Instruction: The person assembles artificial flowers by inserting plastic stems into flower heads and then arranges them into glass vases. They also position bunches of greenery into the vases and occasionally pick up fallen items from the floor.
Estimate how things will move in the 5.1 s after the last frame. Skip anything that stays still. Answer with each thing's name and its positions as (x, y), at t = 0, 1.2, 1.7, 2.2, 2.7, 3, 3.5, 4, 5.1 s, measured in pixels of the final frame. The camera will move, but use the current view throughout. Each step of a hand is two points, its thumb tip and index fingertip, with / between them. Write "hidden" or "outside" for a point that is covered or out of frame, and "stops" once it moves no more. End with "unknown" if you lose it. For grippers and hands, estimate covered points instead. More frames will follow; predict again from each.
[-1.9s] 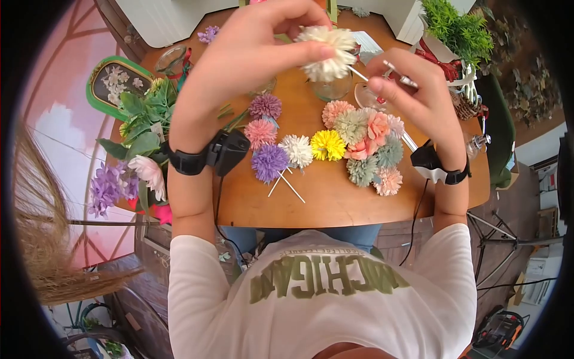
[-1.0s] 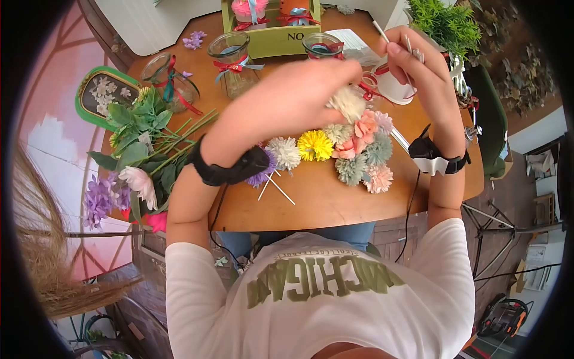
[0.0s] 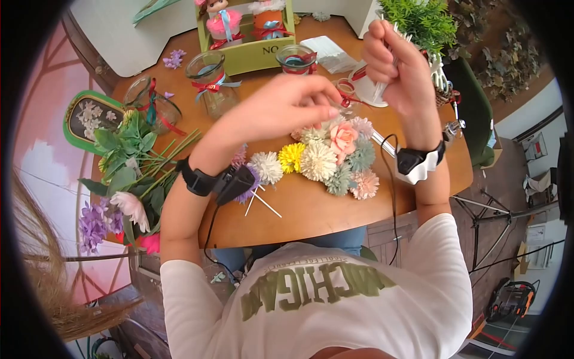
white pompom flower with blue ribbon: (265, 168) (270, 161) (288, 45) (282, 89) (293, 132) (268, 138) stops
purple pompom flower: (248, 182) (248, 182) (248, 182) (248, 182) (248, 182) (248, 182) (248, 182) (246, 172) (288, 112)
bunch of white plastic stems: (395, 36) hidden (352, 77) (368, 60) (377, 55) (360, 76) (299, 164) (307, 142) (387, 69)
left hand: (331, 115)/(334, 105) (251, 161)/(253, 151) (291, 58)/(271, 49) (274, 89)/(266, 77) (291, 140)/(276, 129) (263, 132)/(257, 117) (266, 119)/(262, 108) (277, 105)/(273, 94) (290, 120)/(292, 101)
right hand: (385, 19)/(383, 40) (421, 27)/(423, 69) (321, 74)/(325, 74) (337, 60)/(324, 57) (351, 45)/(336, 61) (326, 75)/(319, 83) (298, 164)/(276, 161) (309, 137)/(298, 133) (352, 65)/(340, 63)

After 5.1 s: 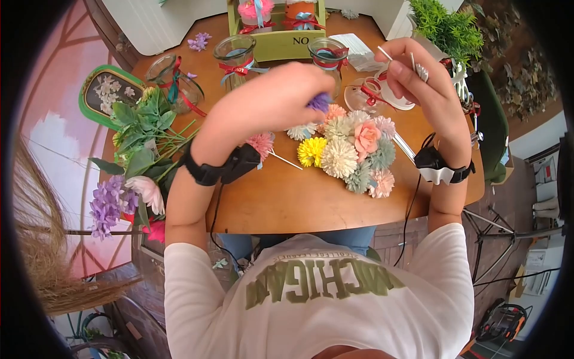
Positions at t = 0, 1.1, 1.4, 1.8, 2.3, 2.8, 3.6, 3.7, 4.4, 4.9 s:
purple pompom flower: (319, 102) (313, 123) stops
pink pompom flower: (261, 144) (261, 144) (265, 149) (270, 116) (302, 109) (319, 118) (342, 131) stops
bunch of white plastic stems: (421, 72) (446, 88) (443, 89) (396, 124) (353, 132) (411, 101) (430, 97) (429, 96) (455, 93) (442, 76)
magenta flower with green stem: (155, 232) (155, 232) (155, 232) (155, 232) (155, 232) (174, 249) (192, 265) (225, 275) stops
left hand: (320, 111)/(323, 92) (277, 133)/(276, 120) (261, 155)/(261, 137) (270, 127)/(271, 98) (302, 123)/(306, 95) (317, 135)/(310, 106) (238, 200)/(224, 190) (237, 194)/(225, 190) (235, 189)/(233, 172) (251, 126)/(258, 112)
right hand: (388, 64)/(376, 60) (402, 70)/(411, 75) (405, 67)/(408, 76) (358, 112)/(365, 99) (358, 127)/(348, 114) (395, 98)/(378, 69) (393, 82)/(394, 75) (393, 82)/(394, 75) (422, 64)/(419, 80) (410, 56)/(406, 64)

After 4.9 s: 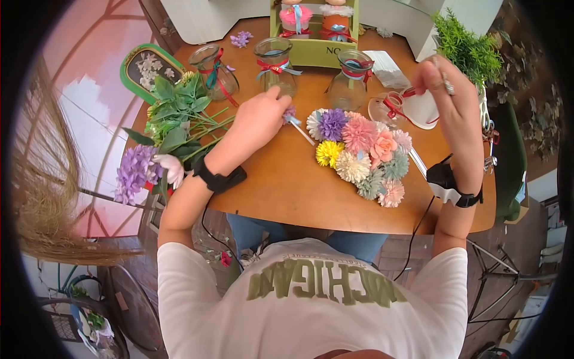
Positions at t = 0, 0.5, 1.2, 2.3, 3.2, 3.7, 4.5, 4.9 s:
mauve pompom flower: (287, 114) (330, 97) (332, 130) (309, 139) stops
bunch of white plastic stems: (448, 87) (374, 115) (456, 82) (420, 164) (418, 162) (418, 165) (419, 171) (419, 171)
left hand: (279, 120)/(286, 109) (314, 113)/(331, 89) (318, 139)/(333, 126) (313, 158)/(317, 116) (295, 185)/(304, 142) (229, 182)/(229, 164) (217, 174)/(217, 158) (224, 208)/(227, 200)
right hand: (419, 66)/(418, 76) (353, 118)/(356, 99) (431, 65)/(429, 73) (415, 151)/(419, 143) (420, 168)/(420, 159) (419, 175)/(422, 159) (419, 191)/(426, 182) (424, 191)/(430, 184)

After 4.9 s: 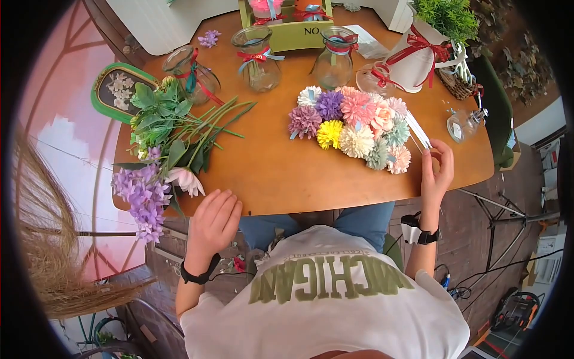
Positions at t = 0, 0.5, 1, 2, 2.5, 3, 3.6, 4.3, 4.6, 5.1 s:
magenta flower with green stem: (238, 264) (238, 264) hidden hidden hidden (240, 264) (224, 260) (153, 263) (102, 243) (102, 159)
left hand: (235, 212)/(237, 203) (223, 255)/(215, 249) (243, 239)/(239, 232) (238, 233)/(237, 235) (247, 237)/(242, 236) (256, 264)/(252, 262) (228, 257)/(225, 256) (164, 260)/(157, 262) (113, 245)/(102, 244) (101, 168)/(95, 156)
right hand: (428, 151)/(432, 143) (444, 157)/(448, 150) (433, 174)/(437, 165) (445, 173)/(445, 160) (443, 175)/(443, 160) (442, 173)/(442, 156) (436, 177)/(438, 163) (427, 182)/(425, 172) stops

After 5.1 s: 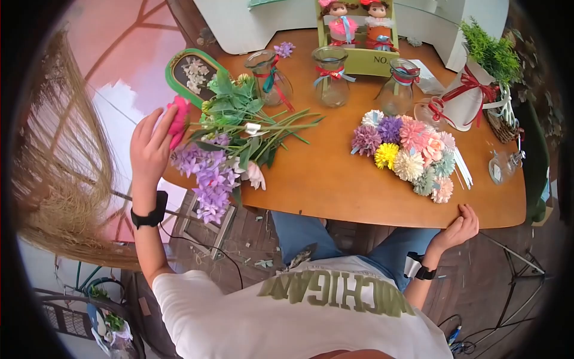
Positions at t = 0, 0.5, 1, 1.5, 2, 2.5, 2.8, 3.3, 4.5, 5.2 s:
cream pompom flower: (408, 165) (408, 165) (408, 165) (408, 165) (391, 165) (389, 166) (377, 169) stops
white pompom flower with blue ribbon: (372, 119) (372, 119) (372, 119) (372, 119) (374, 113) (369, 112) (361, 107) stops
purple pompom flower: (389, 128) (389, 128) (389, 128) (389, 128) (385, 124) (380, 123) (363, 122) (367, 122) (371, 118) (371, 118)
pink pompom flower: (413, 135) (413, 135) (413, 135) (413, 135) (401, 134) (397, 134) (376, 138) (381, 147) (391, 132) (391, 132)
mauve pompom flower: (366, 140) (366, 140) (366, 140) (366, 140) (362, 134) (358, 129) (350, 134) hidden (347, 131) (347, 131)
yellow pompom flower: (387, 156) (387, 156) (387, 156) (387, 156) (373, 151) (371, 150) (357, 154) (358, 156) (363, 145) (363, 145)
peach rose head: (432, 146) (432, 146) (432, 146) (432, 146) (420, 144) (418, 146) (401, 145) stops
light peach pompom flower: (441, 189) (441, 189) (441, 189) (441, 189) (433, 189) (424, 188) (414, 195) (414, 187) stops
sage green pompom flower: (424, 181) (424, 181) (424, 181) (424, 181) (404, 184) (405, 183) (397, 184) stops
blue-gray pompom flower: (444, 162) (444, 162) (444, 162) (444, 162) (419, 167) (422, 168) (419, 165) (414, 160) stops
ivory pompom flower: hidden hidden hidden hidden (427, 134) (421, 131) (396, 128) (401, 126) stops
magenta flower with green stem: (178, 121) (199, 119) stops
bunch of lilac flowers and greenery: (224, 145) (224, 145) (233, 117) (231, 127) stops
left hand: (170, 131)/(168, 118) (279, 211)/(285, 196) (250, 161)/(255, 140) (318, 177)/(322, 160) (384, 119)/(374, 100) (349, 99)/(356, 100) (355, 105)/(356, 101) (368, 133)/(360, 104) (381, 11)/(358, 36) (389, 26)/(367, 42)
right hand: (461, 215)/(461, 205) (461, 216)/(462, 206) (458, 217)/(462, 209) (446, 186)/(461, 164) (414, 176)/(430, 151) (426, 152)/(430, 134) (399, 148)/(407, 128) (410, 119)/(412, 89) (474, 71)/(472, 63) (456, 92)/(457, 86)

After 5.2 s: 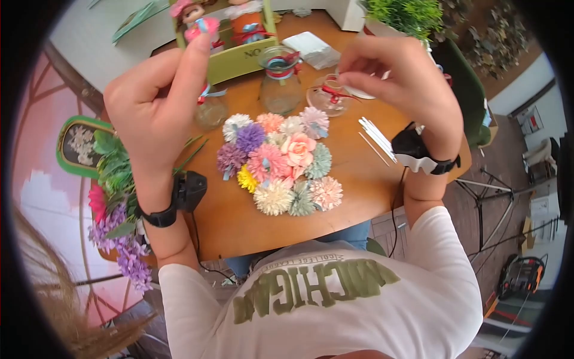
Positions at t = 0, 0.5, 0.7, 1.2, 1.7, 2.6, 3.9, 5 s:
pink pompom flower: (266, 162) (266, 162) (268, 163) (263, 164) (248, 49) (263, 62) (309, 68) (338, 138)
pale pink pompom flower: (314, 122) (314, 122) (314, 122) (314, 122) (314, 122) (314, 122) (314, 122) (297, 141)
single white plastic stem: hidden hidden hidden (338, 95) (351, 41) (307, 81) hidden (350, 162)
left hand: (207, 37)/(186, 76) (262, 149)/(268, 107) (262, 159)/(274, 123) (257, 153)/(254, 144) (231, 49)/(249, 27) (265, 74)/(259, 45) (291, 87)/(299, 46) (282, 141)/(292, 135)
right hand: (348, 79)/(349, 69) (379, 144)/(380, 146) (376, 153)/(376, 154) (366, 112)/(362, 105) (376, 53)/(366, 42) (324, 90)/(323, 77) (346, 85)/(348, 71) (379, 136)/(381, 134)

